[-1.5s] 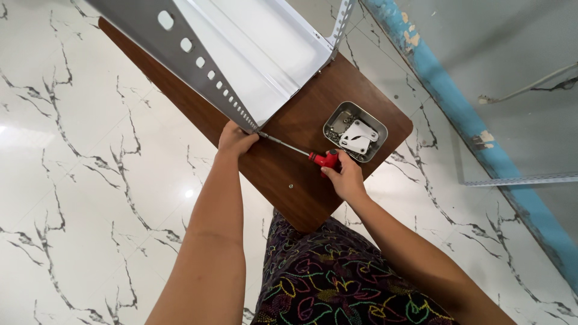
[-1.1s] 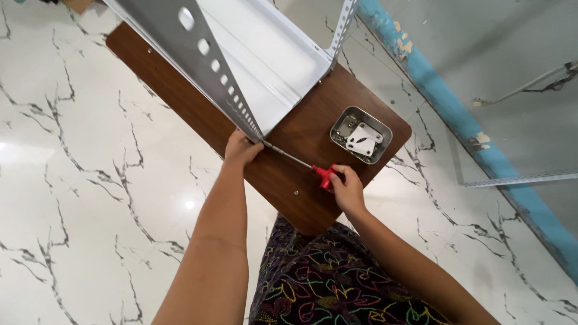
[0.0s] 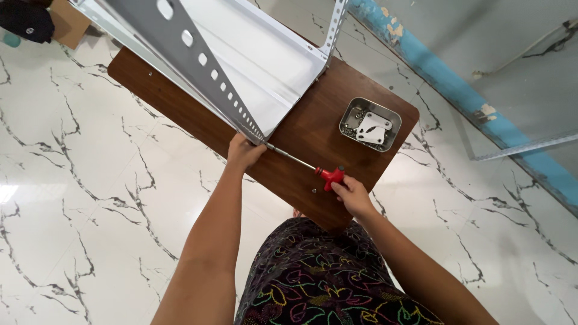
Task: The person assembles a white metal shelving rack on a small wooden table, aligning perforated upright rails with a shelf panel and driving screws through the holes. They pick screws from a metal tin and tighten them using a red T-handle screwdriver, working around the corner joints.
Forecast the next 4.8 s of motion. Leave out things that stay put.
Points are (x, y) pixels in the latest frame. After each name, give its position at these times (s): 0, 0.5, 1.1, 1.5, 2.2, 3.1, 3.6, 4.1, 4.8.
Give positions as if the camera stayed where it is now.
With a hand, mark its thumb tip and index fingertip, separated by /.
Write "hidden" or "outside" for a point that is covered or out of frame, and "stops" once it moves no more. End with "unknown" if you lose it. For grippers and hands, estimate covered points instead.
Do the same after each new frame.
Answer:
perforated metal upright rail: (201, 65) (214, 64) (214, 64) (209, 64) (208, 63) (213, 65) (204, 67) (186, 70) (121, 99)
left hand: (264, 147)/(258, 137) (261, 145)/(258, 138) (259, 146)/(256, 138) (257, 146)/(254, 138) (256, 146)/(252, 138) (258, 147)/(255, 138) (257, 148)/(254, 140) (257, 150)/(252, 141) (257, 156)/(252, 148)
right hand: (333, 184)/(331, 177) (336, 180)/(333, 172) (331, 182)/(327, 182) (334, 185)/(328, 179) (333, 181)/(330, 174) (326, 185)/(322, 189) (333, 184)/(329, 172) (330, 177)/(326, 177) (331, 181)/(334, 163)

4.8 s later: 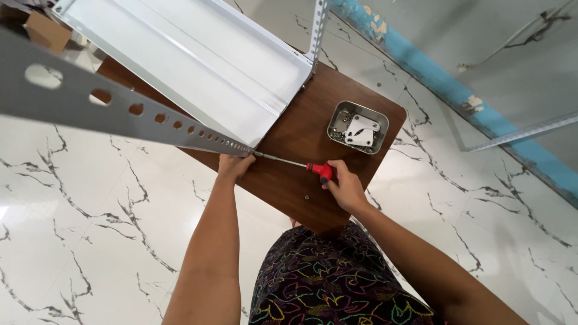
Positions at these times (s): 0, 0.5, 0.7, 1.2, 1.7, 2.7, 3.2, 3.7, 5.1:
red T-handle screwdriver: (303, 165) (303, 165) (303, 166) (300, 177) (298, 176) (298, 180) (298, 177) (299, 178) (306, 174)
perforated metal upright rail: (113, 108) (113, 118) (117, 110) (119, 97) (178, 71) (213, 71) (205, 71) (208, 73) (215, 72)
right hand: (327, 181)/(330, 164) (322, 181)/(328, 163) (321, 182)/(327, 166) (320, 184)/(332, 172) (320, 201)/(325, 180) (324, 184)/(322, 179) (316, 200)/(319, 175) (328, 184)/(322, 180) (328, 183)/(328, 174)

